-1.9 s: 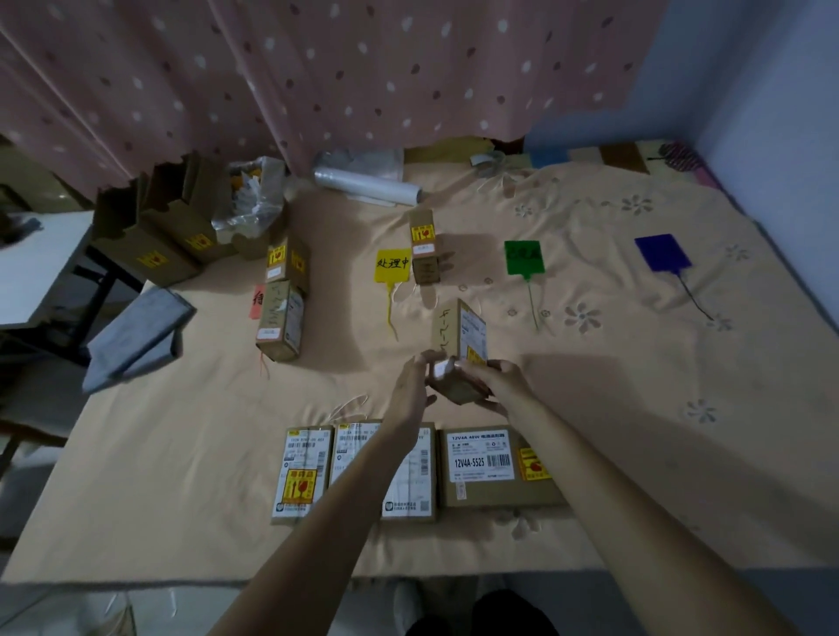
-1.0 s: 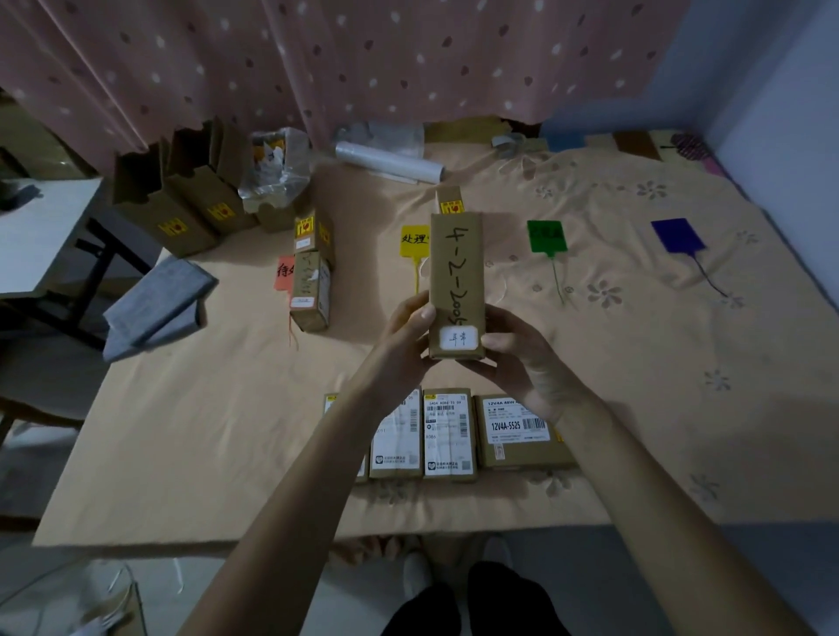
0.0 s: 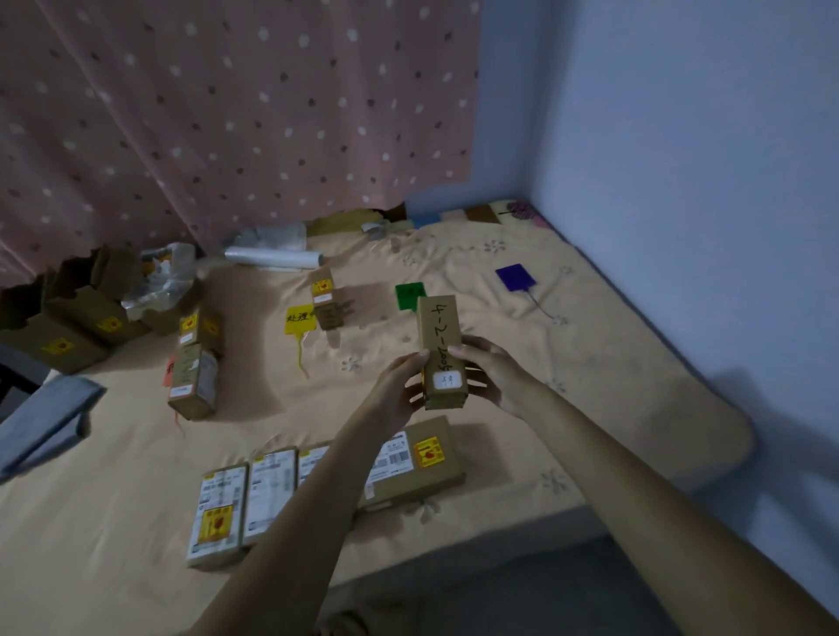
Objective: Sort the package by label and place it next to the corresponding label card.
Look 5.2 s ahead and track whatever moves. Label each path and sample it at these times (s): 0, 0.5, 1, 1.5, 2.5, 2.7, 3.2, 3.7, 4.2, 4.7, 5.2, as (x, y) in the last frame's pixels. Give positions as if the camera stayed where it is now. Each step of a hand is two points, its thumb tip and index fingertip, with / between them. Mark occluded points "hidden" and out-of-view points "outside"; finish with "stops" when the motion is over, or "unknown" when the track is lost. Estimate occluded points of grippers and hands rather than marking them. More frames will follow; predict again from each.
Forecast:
cardboard box with handwritten 4-2 number: (442, 351) (595, 333) (597, 286) (567, 267) (535, 255) stops
left hand: (430, 353)/(440, 359) (600, 336)/(603, 340) (601, 277)/(599, 286) (567, 262)/(567, 268) (532, 251)/(535, 257) (530, 248)/(533, 254) (524, 215)/(522, 224) (531, 243)/(530, 246) (437, 345)/(438, 353) (260, 461)/(258, 467) (166, 502)/(170, 506)
right hand: (447, 350)/(448, 341) (611, 329)/(600, 323) (607, 276)/(601, 282) (573, 257)/(569, 263) (538, 241)/(539, 254) (543, 232)/(542, 251) (554, 207)/(554, 211) (570, 224)/(566, 231) (505, 300)/(504, 298) (358, 386)/(365, 376) (228, 426)/(243, 414)

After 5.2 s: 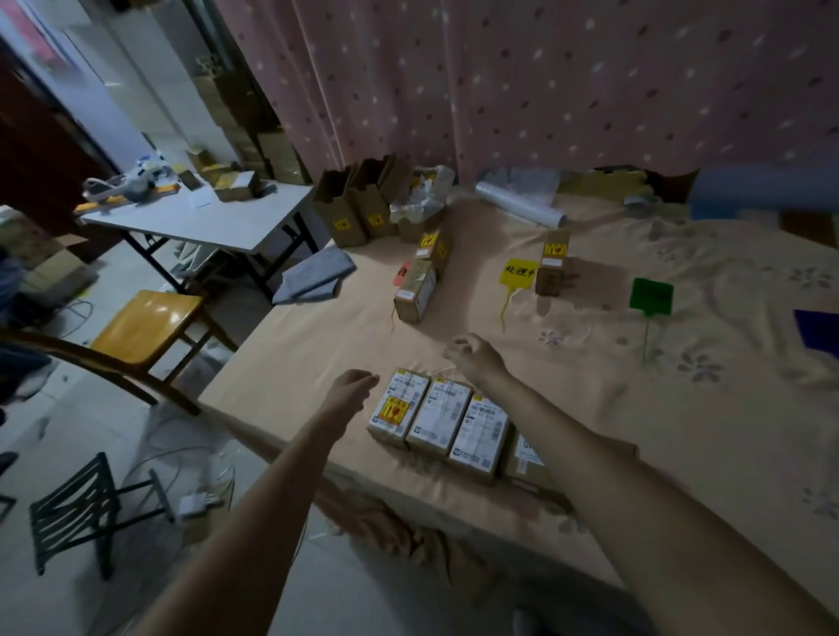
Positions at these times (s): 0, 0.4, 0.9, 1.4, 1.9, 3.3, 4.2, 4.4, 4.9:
small cardboard box with yellow fragile sticker: (397, 407) (397, 407) (397, 403) (387, 391) (380, 356) (394, 339) (693, 347) (739, 337) (733, 282)
left hand: (377, 377)/(377, 381) (374, 378)/(363, 381) (384, 400)/(383, 409) (373, 411)/(372, 388) (358, 363)/(359, 349) (380, 330)/(398, 330) (691, 342)/(679, 350) (735, 337)/(718, 341) (728, 280)/(728, 287)
right hand: (439, 346)/(451, 340) (394, 366)/(410, 368) (386, 402)/(404, 403) (380, 399)/(392, 399) (383, 354)/(403, 351) (388, 329)/(408, 326) (708, 340)/(713, 339) (757, 330)/(754, 331) (742, 277)/(738, 282)

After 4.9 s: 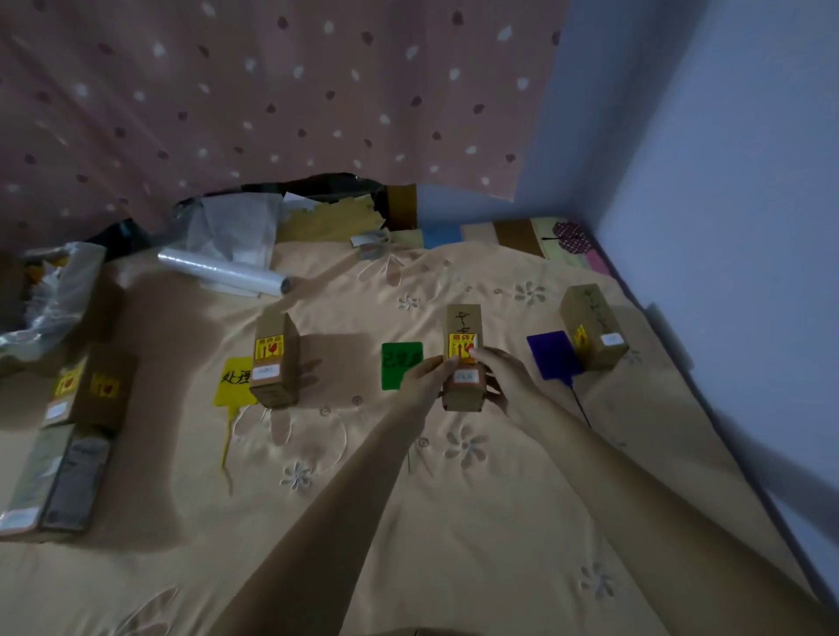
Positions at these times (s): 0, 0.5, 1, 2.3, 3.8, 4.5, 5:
small cardboard box with yellow fragile sticker: (463, 357) (438, 335) stops
left hand: (456, 361)/(461, 364) (433, 338)/(437, 342) (429, 340)/(430, 346) outside outside outside outside
right hand: (469, 352)/(469, 351) (442, 332)/(440, 334) (454, 324)/(461, 332) outside outside outside outside

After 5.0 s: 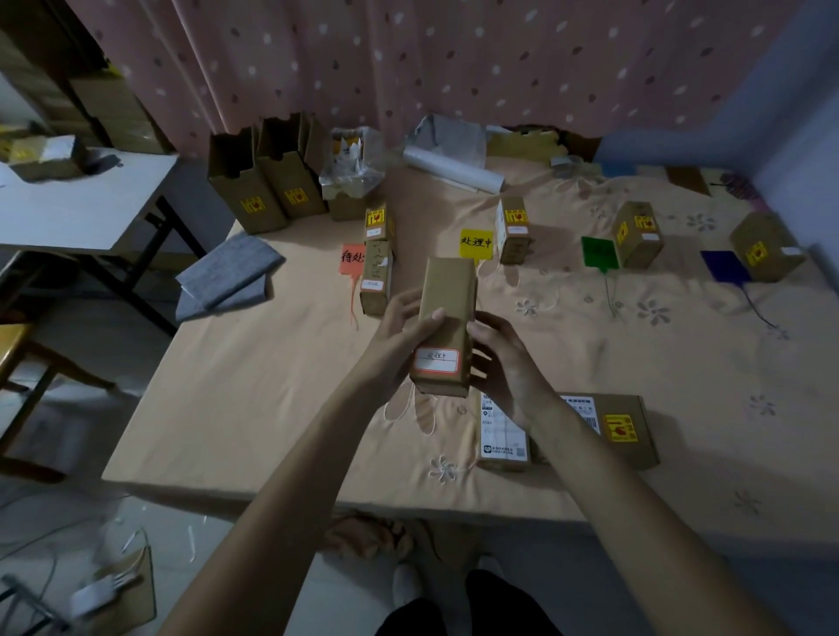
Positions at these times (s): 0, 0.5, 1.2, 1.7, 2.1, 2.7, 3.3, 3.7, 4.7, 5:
small cardboard box with white shipping label: (444, 325) (450, 317) (506, 350) (553, 291) (525, 270) stops
small cardboard box with white shipping label: (503, 430) (503, 430) (503, 430) (503, 430) (503, 430) (503, 430) (503, 430) (496, 425) (498, 345) (522, 329)
left hand: (445, 316)/(432, 298) (438, 312)/(430, 289) (499, 350)/(483, 344) (549, 297)/(549, 302) (520, 283)/(528, 280) (519, 280)/(510, 289) (497, 340)/(481, 344) (477, 416)/(490, 423) (493, 362)/(488, 342) (515, 351)/(497, 325)
right hand: (463, 329)/(463, 317) (468, 336)/(467, 305) (513, 349)/(514, 342) (557, 287)/(555, 288) (528, 274)/(525, 274) (523, 267)/(526, 271) (549, 333)/(549, 327) (509, 416)/(522, 392) (524, 356)/(522, 331) (554, 350)/(549, 317)

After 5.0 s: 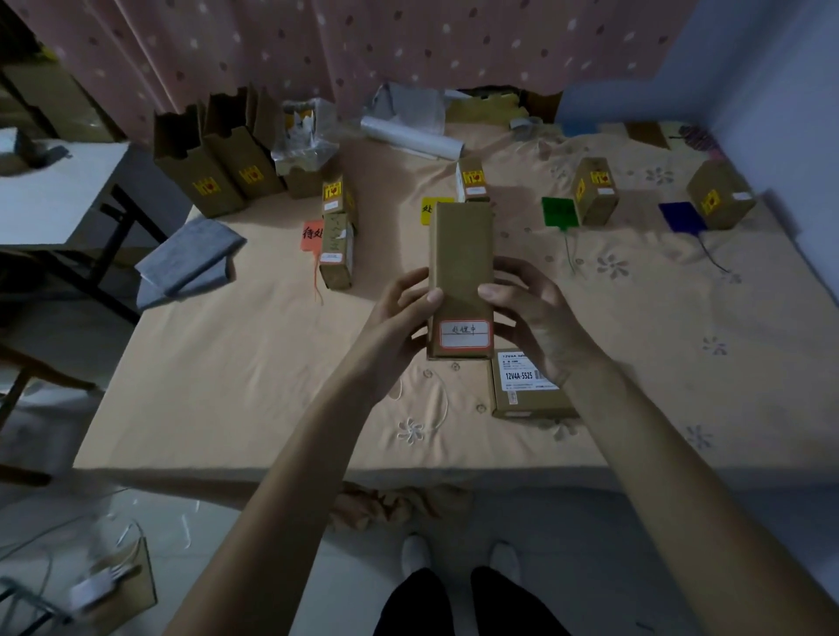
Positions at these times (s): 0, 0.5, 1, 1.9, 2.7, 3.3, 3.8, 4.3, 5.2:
small cardboard box with white shipping label: (461, 279) (483, 315) (487, 296) stops
wide flat cardboard box with barcode label: (540, 383) (540, 383) (540, 383) (540, 383) (540, 383) (540, 380) (541, 381) (550, 389) (507, 256)
left hand: (442, 295)/(434, 276) (457, 324)/(453, 321) (481, 300)/(478, 299) (478, 308)/(474, 301) (459, 317)/(455, 308) (500, 391)/(490, 385) (509, 399)/(516, 398) (513, 388)/(495, 382) (437, 225)/(439, 240)
right hand: (479, 291)/(479, 262) (495, 309)/(498, 303) (495, 281)/(495, 284) (486, 296)/(490, 297) (514, 297)/(521, 294) (573, 371)/(578, 356) (583, 386)/(599, 368) (606, 372)/(610, 374) (581, 229)/(578, 240)

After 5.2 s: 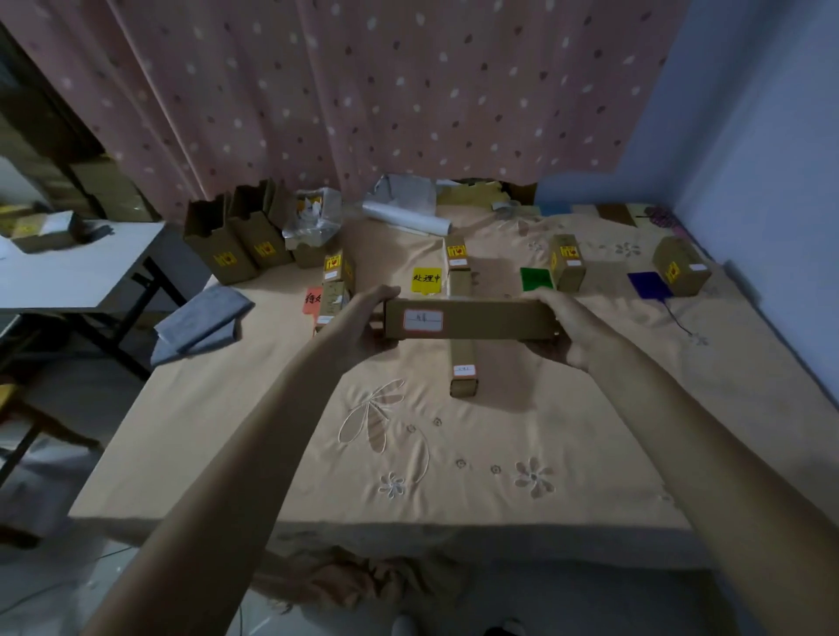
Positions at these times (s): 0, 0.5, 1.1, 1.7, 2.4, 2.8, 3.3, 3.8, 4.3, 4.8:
wide flat cardboard box with barcode label: (469, 319) (476, 319) (530, 327) (778, 354) (807, 337) (802, 321) (766, 320) (721, 311) (715, 313) (715, 314)
left hand: (400, 293)/(401, 305) (398, 293)/(396, 297) (538, 332)/(510, 311) (803, 351)/(744, 339) (768, 346)/(759, 305) (804, 370)/(780, 335) (811, 321)/(795, 312) (766, 325)/(751, 311) (762, 325)/(738, 315) (761, 327)/(734, 322)
right hand: (520, 296)/(521, 305) (530, 297)/(523, 307) (566, 370)/(530, 368) outside outside (833, 303)/(783, 314) (776, 309)/(767, 328) (737, 308)/(725, 318) (729, 307)/(714, 317) (731, 309)/(717, 321)

